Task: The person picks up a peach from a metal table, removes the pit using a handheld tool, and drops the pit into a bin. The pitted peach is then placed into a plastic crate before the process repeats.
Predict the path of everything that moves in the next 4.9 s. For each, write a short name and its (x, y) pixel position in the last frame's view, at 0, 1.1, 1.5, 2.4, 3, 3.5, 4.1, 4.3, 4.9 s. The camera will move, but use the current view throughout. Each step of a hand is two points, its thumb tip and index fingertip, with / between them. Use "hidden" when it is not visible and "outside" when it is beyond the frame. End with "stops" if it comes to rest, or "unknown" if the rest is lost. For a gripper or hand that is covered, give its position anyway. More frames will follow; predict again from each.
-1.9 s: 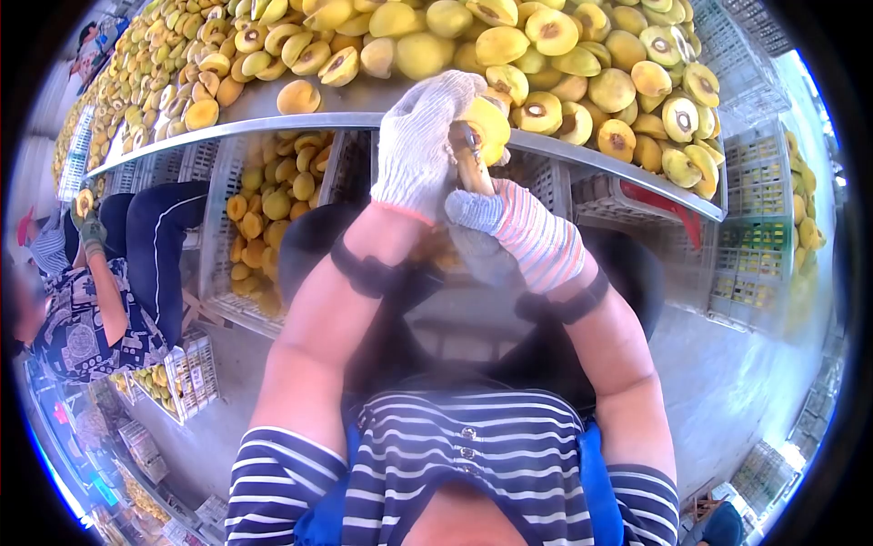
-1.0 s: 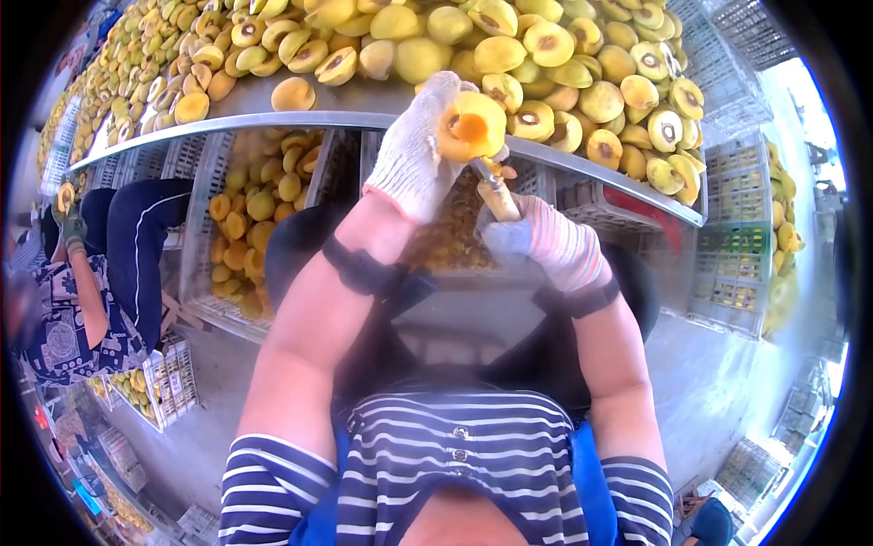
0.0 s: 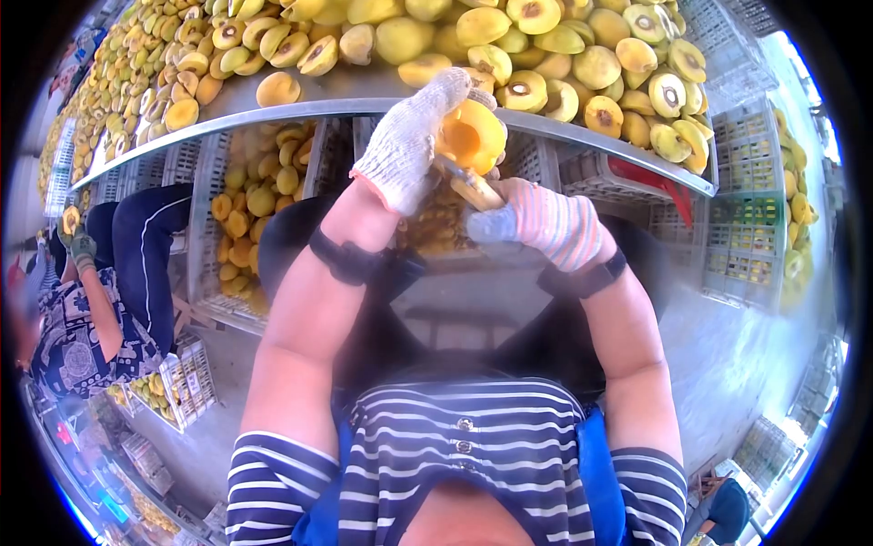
wooden-handled pitting tool: (471, 186) (449, 191) (491, 105) (480, 146) (464, 155) (466, 183) (490, 203) (471, 194) (519, 112)
yellow peach half: (319, 56) (319, 56) (361, 50) (452, 112) (461, 120) (485, 154) (249, 187) hidden hidden
yellow peach half: (357, 44) (357, 44) (386, 77) (334, 78) (334, 78) (334, 78) (334, 78) (334, 78) (480, 115)
left hand: (456, 76)/(486, 98) (245, 78)/(229, 66) (359, 78)/(356, 35) (430, 52)/(463, 67) (437, 70)/(458, 73) (500, 120)/(504, 118) (237, 123)/(237, 121) (318, 81)/(277, 60) (502, 137)/(485, 63)
right hand: (468, 225)/(471, 222) (456, 219)/(463, 198) (467, 133)/(466, 141) (463, 186)/(477, 157) (437, 186)/(440, 189) (444, 217)/(443, 223) (487, 241)/(498, 221) (468, 238)/(484, 221) (513, 139)/(472, 144)

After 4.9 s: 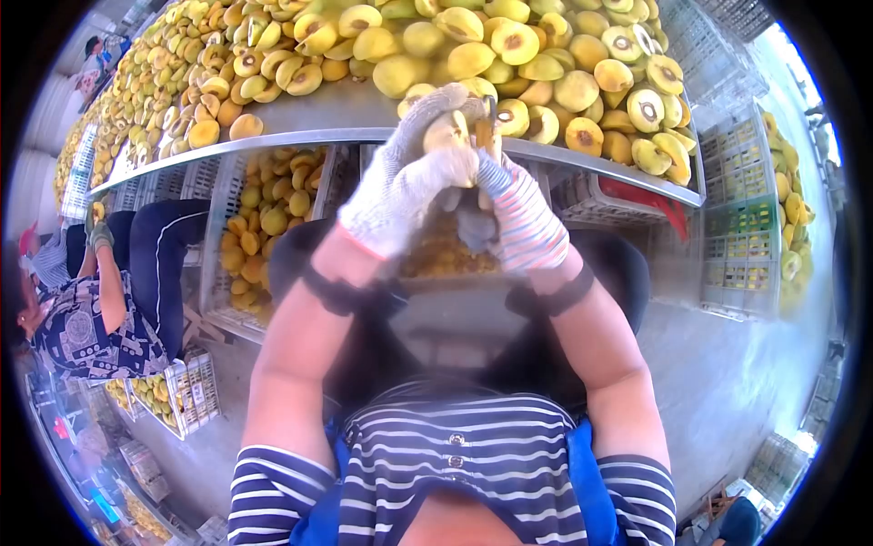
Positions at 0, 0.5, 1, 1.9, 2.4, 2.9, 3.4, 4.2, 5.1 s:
wooden-handled pitting tool: (488, 134) (461, 174) (454, 200) (471, 212) (501, 172) (533, 128) (460, 167) (455, 188) (496, 184)
yellow peach half: (449, 136) (430, 157) (428, 176) (386, 166) hidden hidden hidden hidden hidden
yellow peach half: (417, 100) (417, 100) (417, 100) (417, 100) (424, 98) (483, 136) (432, 150) (457, 153) hidden
left hand: (468, 154)/(459, 94) (413, 99)/(447, 112) (454, 124)/(461, 147) (363, 98)/(412, 131) (435, 115)/(404, 84) (482, 144)/(472, 79) (414, 95)/(443, 100) (454, 102)/(462, 111) (456, 110)/(415, 80)
right hand: (481, 157)/(451, 165) (446, 196)/(472, 164) (432, 225)/(420, 213) (464, 246)/(468, 251) (558, 291)/(551, 279) (499, 139)/(487, 138) (444, 198)/(453, 182) (420, 235)/(408, 216) (468, 213)/(471, 208)

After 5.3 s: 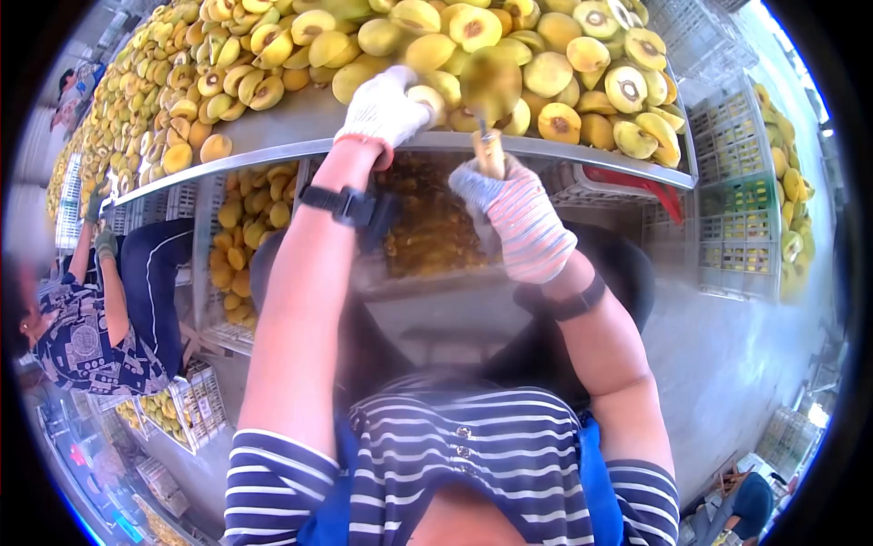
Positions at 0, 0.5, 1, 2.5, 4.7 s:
wooden-handled pitting tool: (488, 150) (451, 140) (424, 143) (392, 164) (458, 220)
yellow peach half: (424, 106) (411, 152) hidden (346, 146) (272, 201)
left hand: (427, 106)/(409, 79) (386, 155)/(396, 117) (390, 157)/(397, 141) (324, 101)/(349, 110) (265, 152)/(287, 150)
right hand: (454, 175)/(467, 175) (403, 167)/(409, 145) (396, 169)/(391, 169) (390, 196)/(388, 158) (452, 252)/(464, 244)

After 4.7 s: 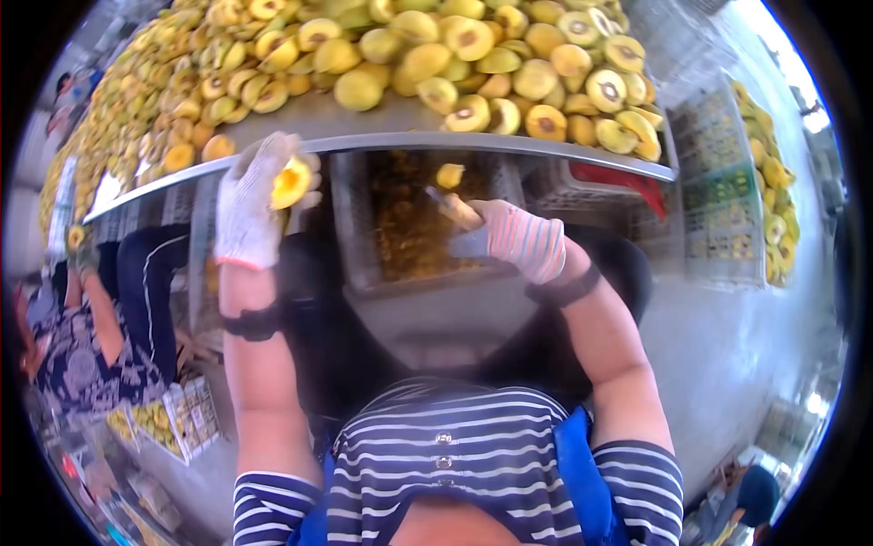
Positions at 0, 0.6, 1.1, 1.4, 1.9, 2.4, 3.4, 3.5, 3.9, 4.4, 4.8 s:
wooden-handled pitting tool: (457, 210) (456, 180) (429, 150) (414, 160) (415, 172) (417, 178) (457, 189) (459, 185) (472, 156) (424, 136) (404, 158)
large yellow peach half: (357, 90) (359, 96) (394, 133) (386, 137) (392, 137) (410, 149) hidden hidden hidden hidden hidden
yellow peach half: (436, 94) (436, 94) (436, 94) (436, 94) (436, 94) (436, 94) (436, 94) (436, 94) (433, 101) (378, 143) (366, 142)
left hand: (283, 138)/(300, 140) (373, 99)/(377, 68) (396, 114)/(396, 104) (364, 102)/(375, 98) (360, 105)/(380, 104) (409, 111)/(415, 115) (275, 152)/(252, 142) (292, 142)/(266, 128) (441, 100)/(423, 81) (347, 105)/(380, 101) (325, 89)/(371, 100)
right hand: (452, 239)/(462, 233) (468, 207)/(473, 204) (404, 175)/(414, 168) (407, 181)/(416, 181) (398, 220)/(379, 208) (397, 212)/(391, 206) (444, 226)/(454, 221) (444, 222)/(454, 217) (458, 184)/(464, 177) (419, 194)/(405, 154) (385, 186)/(406, 170)

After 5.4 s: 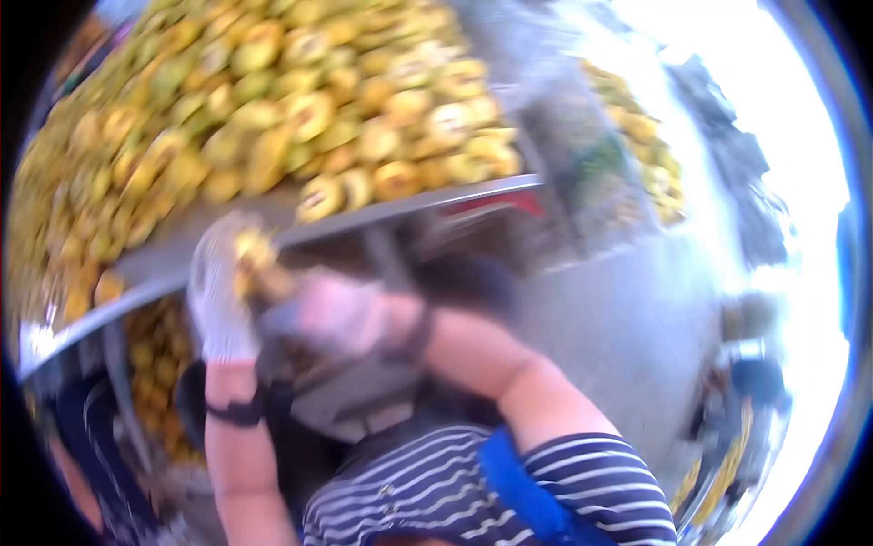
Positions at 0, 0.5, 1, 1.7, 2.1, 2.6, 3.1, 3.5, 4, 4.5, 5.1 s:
wooden-handled pitting tool: (276, 281) (287, 313) (353, 310) (345, 219) (280, 254) (276, 279) (284, 272) (290, 277) (294, 291) (301, 301) (407, 205)
yellow peach half: (252, 262) (274, 278) hidden hidden hidden hidden hidden hidden hidden hidden hidden
yellow peach half: (319, 199) (319, 199) (319, 199) (303, 246) (232, 252) (255, 267) (265, 248) (267, 254) (281, 264) (230, 271) hidden
left hand: (219, 228)/(240, 222) (253, 242)/(281, 244) (249, 234)/(214, 211) (313, 263)/(291, 198) (192, 216)/(226, 207) (233, 223)/(251, 219) (242, 214)/(259, 205) (244, 214)/(259, 218) (271, 230)/(279, 229) (198, 233)/(230, 226) (373, 184)/(344, 171)
right hand: (287, 294)/(283, 316) (299, 328)/(310, 348) (375, 319)/(375, 310) (312, 246)/(304, 233) (286, 296)/(270, 272) (289, 299)/(292, 291) (292, 316)/(284, 314) (271, 317)/(270, 307) (268, 327)/(267, 325) (307, 353)/(313, 343) (371, 235)/(376, 222)

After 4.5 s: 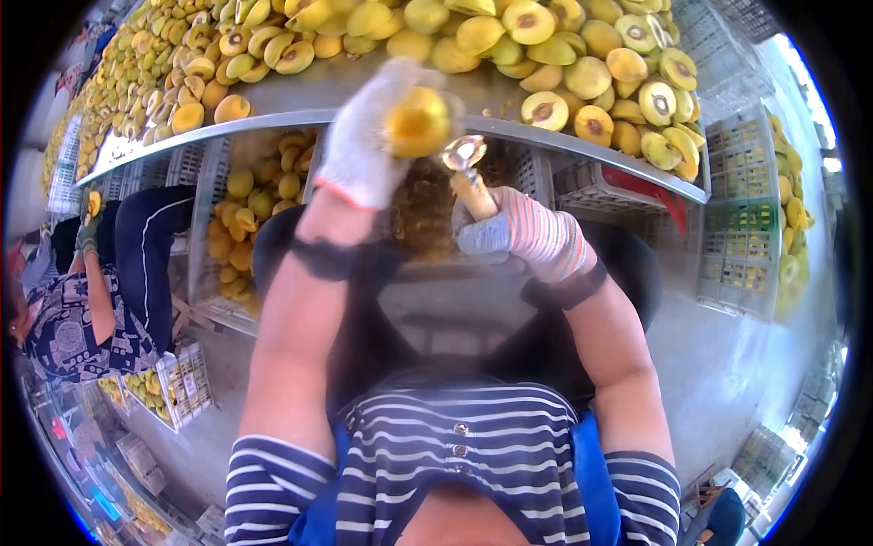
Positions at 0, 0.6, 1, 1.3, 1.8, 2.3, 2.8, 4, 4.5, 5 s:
wooden-handled pitting tool: (472, 188) (611, 154) (581, 130) (502, 125) (460, 161) (465, 159) (453, 176) (513, 164) (485, 138) (450, 157)
yellow peach half: (544, 112) (560, 108) (524, 137) (442, 130) (433, 127) (444, 133) (448, 145) hidden hidden hidden
yellow peach half: (456, 53) (456, 53) (456, 53) (456, 53) (456, 53) (456, 53) (456, 53) hidden (451, 96) (432, 124)
left hand: (400, 67)/(433, 79) (575, 118)/(548, 92) (524, 157)/(517, 72) (432, 90)/(453, 79) (404, 76)/(439, 85) (418, 75)/(447, 87) (435, 87)/(462, 100) (479, 57)/(441, 14) (435, 64)/(455, 57) (422, 79)/(436, 87)
right hand: (454, 243)/(461, 236) (570, 162)/(575, 153) (547, 140)/(533, 129) (462, 146)/(476, 117) (435, 197)/(445, 174) (439, 199)/(435, 191) (431, 205)/(427, 208) (484, 191)/(488, 183) (458, 174)/(464, 158) (434, 184)/(441, 170)

